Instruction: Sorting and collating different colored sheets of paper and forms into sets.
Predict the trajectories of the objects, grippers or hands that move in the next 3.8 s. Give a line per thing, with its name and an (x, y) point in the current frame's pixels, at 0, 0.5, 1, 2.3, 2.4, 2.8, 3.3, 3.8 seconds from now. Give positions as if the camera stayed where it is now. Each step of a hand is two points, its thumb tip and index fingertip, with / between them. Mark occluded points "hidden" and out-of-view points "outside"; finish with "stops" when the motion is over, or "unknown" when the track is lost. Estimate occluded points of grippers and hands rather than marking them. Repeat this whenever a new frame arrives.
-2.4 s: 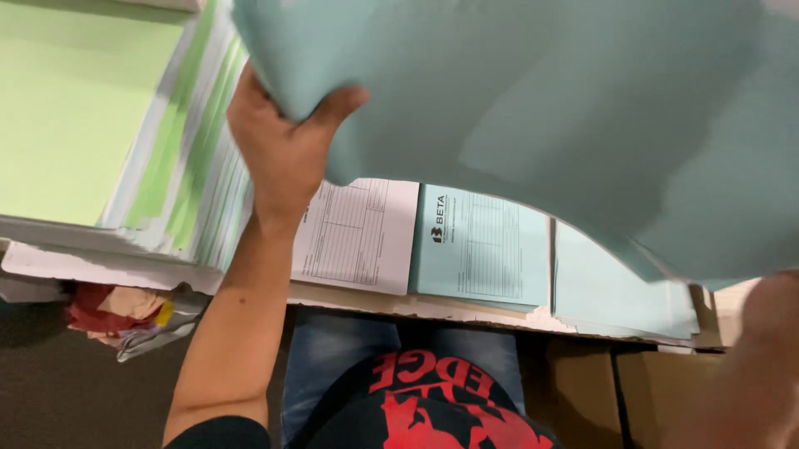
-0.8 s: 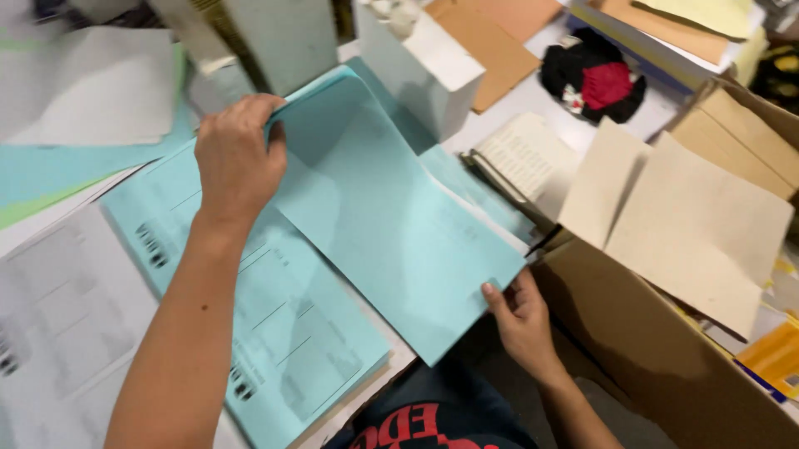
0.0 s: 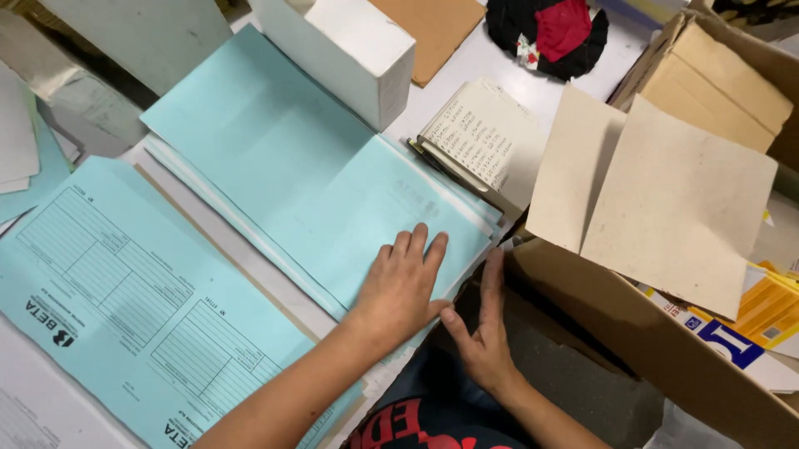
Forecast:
thick stack of collated blue and white sheets: (318, 197) (318, 197) (318, 197) (278, 181) (279, 183) (291, 175) (323, 202) (343, 195)
left hand: (450, 308)/(441, 231) (463, 304)/(445, 220) (456, 283)/(443, 211) (388, 228)/(376, 203) (386, 227)/(373, 204) (387, 221)/(377, 197) (430, 247)/(412, 222) (381, 386)/(389, 367)
right hand: (446, 308)/(499, 252) (491, 263)/(511, 220) (457, 272)/(488, 216) (434, 288)/(481, 227) (419, 291)/(467, 230) (417, 291)/(464, 227) (446, 275)/(439, 241) (435, 275)/(443, 227)

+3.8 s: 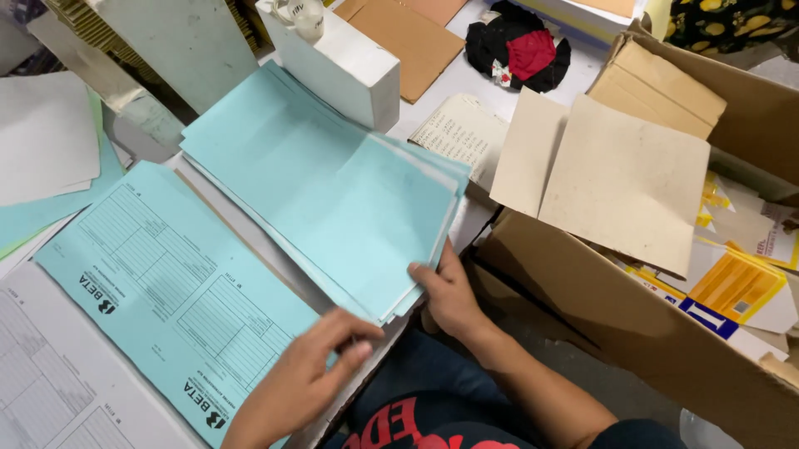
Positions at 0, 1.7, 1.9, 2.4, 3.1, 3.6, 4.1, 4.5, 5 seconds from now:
thick stack of collated blue and white sheets: (331, 193) (225, 416) (203, 414) (152, 434) (188, 445) outside outside outside outside
left hand: (367, 346)/(374, 337) outside/(123, 440) outside outside outside outside outside outside outside
right hand: (414, 266)/(420, 226) (303, 381)/(275, 351) (332, 340)/(313, 309) (315, 357)/(297, 330) (281, 366)/(245, 334) (319, 328)/(296, 304) (369, 323)/(354, 287) (355, 343)/(341, 291) (277, 334)/(256, 294)

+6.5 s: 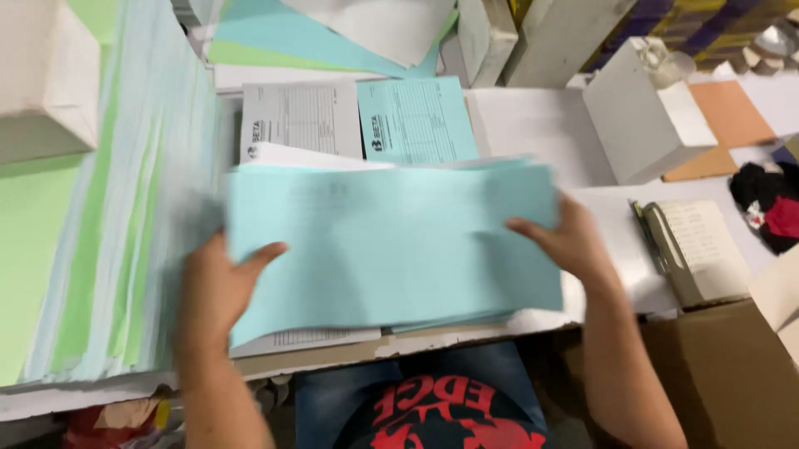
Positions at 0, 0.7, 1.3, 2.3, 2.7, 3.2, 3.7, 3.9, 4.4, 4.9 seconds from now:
thick stack of collated blue and white sheets: (393, 243) (391, 241) (416, 229) (435, 219) (434, 216) (438, 217) (570, 197) (625, 128) (537, 61) (531, 41)
left hand: (281, 249)/(249, 239) (229, 299)/(224, 282) (249, 248)/(235, 240) (426, 88)/(384, 36) (393, 135)/(384, 118) (400, 122)/(392, 97) (465, 131)/(449, 143) (498, 228)/(432, 167) (408, 165)/(377, 92) (410, 168)/(359, 82)
right hand: (516, 228)/(531, 209) (589, 281)/(591, 236) (563, 265)/(575, 242) (470, 142)/(470, 127) (448, 141)/(470, 96) (477, 144)/(486, 104) (574, 208)/(664, 169) (505, 238)/(611, 186) (579, 164)/(608, 103) (546, 174)/(550, 153)

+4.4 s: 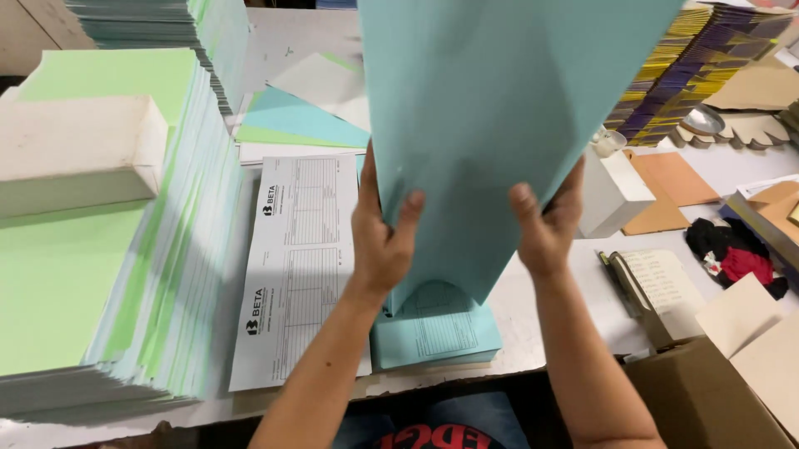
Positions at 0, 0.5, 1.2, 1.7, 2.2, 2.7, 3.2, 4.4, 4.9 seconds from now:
thick stack of collated blue and white sheets: (487, 118) (483, 108) (519, 113) (497, 126) (520, 124) (653, 141) (701, 167) (677, 172) (693, 176)
left hand: (408, 188)/(386, 143) (410, 192)/(374, 137) (435, 218)/(400, 165) (413, 215)/(392, 168) (426, 230)/(384, 174) (508, 206)/(515, 153) (549, 221)/(552, 180) (545, 224)/(552, 195) (547, 240)/(543, 185)
right hand: (523, 180)/(539, 143) (506, 192)/(510, 181) (489, 216)/(486, 215) (510, 208)/(519, 186) (494, 227)/(494, 227) (627, 233)/(601, 226) (638, 247)/(625, 247) (677, 251)/(658, 254) (659, 258)/(653, 258)

